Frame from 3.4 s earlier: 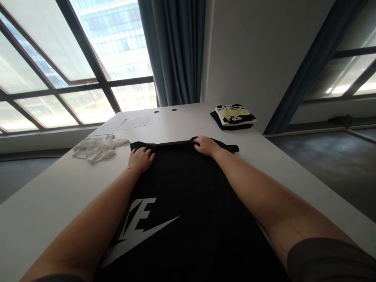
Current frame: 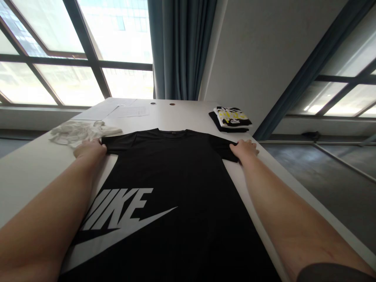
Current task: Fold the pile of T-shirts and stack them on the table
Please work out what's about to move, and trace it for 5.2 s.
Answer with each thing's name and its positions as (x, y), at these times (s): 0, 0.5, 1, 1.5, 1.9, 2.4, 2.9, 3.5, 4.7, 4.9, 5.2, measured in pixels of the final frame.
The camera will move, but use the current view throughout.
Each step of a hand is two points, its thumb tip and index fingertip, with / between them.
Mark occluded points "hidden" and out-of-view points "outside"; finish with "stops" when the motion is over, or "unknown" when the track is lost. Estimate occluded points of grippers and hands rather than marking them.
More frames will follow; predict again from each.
left hand: (107, 144)/(101, 143) (111, 137)/(106, 133) (103, 136)/(103, 137) (112, 149)/(102, 140) (117, 144)/(115, 139) (118, 144)/(111, 138) (127, 145)/(116, 140) (124, 144)/(117, 139) (132, 133)/(132, 127) (143, 151)/(142, 142) (147, 154)/(148, 144)
right hand: (230, 144)/(237, 144) (233, 138)/(239, 132) (234, 144)/(236, 135) (233, 143)/(235, 134) (230, 144)/(231, 138) (231, 140)/(234, 134) (226, 145)/(226, 142) (188, 154)/(190, 142) (187, 155)/(188, 145) unknown

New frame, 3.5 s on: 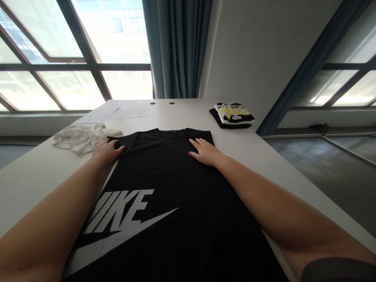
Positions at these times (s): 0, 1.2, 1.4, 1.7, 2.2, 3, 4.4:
black Nike T-shirt: (175, 196) (174, 196) (174, 195) (175, 195) (175, 189) stops
left hand: (125, 146)/(117, 141) (131, 134)/(132, 129) (144, 152)/(143, 143) (148, 155)/(149, 144) (151, 149)/(150, 139) (137, 172)/(137, 159) (124, 179)/(125, 166)

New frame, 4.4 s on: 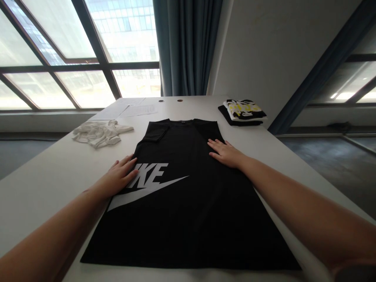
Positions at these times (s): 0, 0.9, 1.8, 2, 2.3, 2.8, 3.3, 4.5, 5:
black Nike T-shirt: (183, 180) (185, 181) (170, 184) (169, 186) (167, 186) (181, 180) (190, 179) (198, 179) (198, 173)
right hand: (209, 154)/(205, 143) (210, 154)/(207, 145) (153, 131)/(155, 132) (143, 131)/(148, 126) (148, 131)/(146, 126) (170, 120)/(167, 122) (178, 131)/(178, 127) (218, 124)/(213, 128) (218, 119)/(214, 123)

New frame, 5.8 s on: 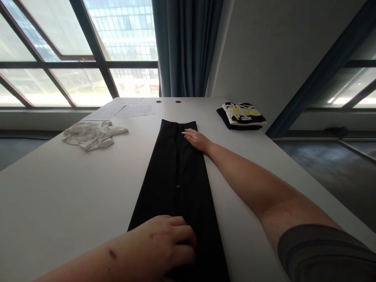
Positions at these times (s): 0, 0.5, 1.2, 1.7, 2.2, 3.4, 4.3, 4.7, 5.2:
black Nike T-shirt: (178, 184) (178, 185) (178, 182) (177, 182) (177, 185) (171, 176) (172, 178) (171, 176) (176, 178)
left hand: outside/(187, 268) outside/(180, 274) (182, 255)/(180, 249) (181, 263)/(182, 244) outside/(205, 241) (175, 224)/(184, 212) (165, 263)/(185, 222) (130, 232)/(150, 225) unknown
right hand: (184, 137)/(181, 135) (185, 141)/(182, 138) (182, 132)/(181, 129) (179, 135)/(179, 134) (181, 140)/(180, 134) (211, 213)/(194, 197) (207, 227)/(192, 219) (207, 227)/(194, 222) (220, 237)/(200, 230)

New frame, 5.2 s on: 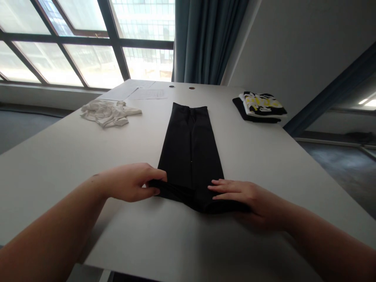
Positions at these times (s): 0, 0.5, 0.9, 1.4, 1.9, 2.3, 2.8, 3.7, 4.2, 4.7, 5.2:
black Nike T-shirt: (192, 157) (194, 167) (193, 167) (192, 168) (193, 170) (192, 169) (192, 169) (193, 170) (193, 171) (191, 168) (189, 194)
right hand: (231, 211)/(212, 203) (226, 180)/(225, 185) (225, 180)/(218, 167) (220, 185)/(211, 173) (216, 188)/(206, 178) (216, 183)/(209, 181) (216, 182)/(213, 183) (194, 184)/(188, 178) (198, 183)/(202, 186) (195, 179)/(192, 161) (196, 137)/(196, 126)

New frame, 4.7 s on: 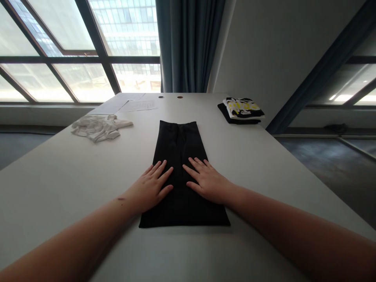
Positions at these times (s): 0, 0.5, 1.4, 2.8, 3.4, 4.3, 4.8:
black Nike T-shirt: (182, 174) (183, 199) (183, 193) (184, 208) (184, 207) (183, 185) (185, 164)
left hand: (172, 187)/(173, 170) (167, 144)/(168, 137) (161, 128)/(158, 128) (165, 159)/(169, 148) (175, 171)/(181, 157) (155, 223)/(169, 218) (153, 188)/(167, 178)
right hand: (186, 184)/(183, 167) (184, 144)/(184, 133) (196, 128)/(198, 126) (200, 178)/(189, 164) (193, 169)/(186, 154) (217, 221)/(207, 222) (221, 189)/(205, 187)

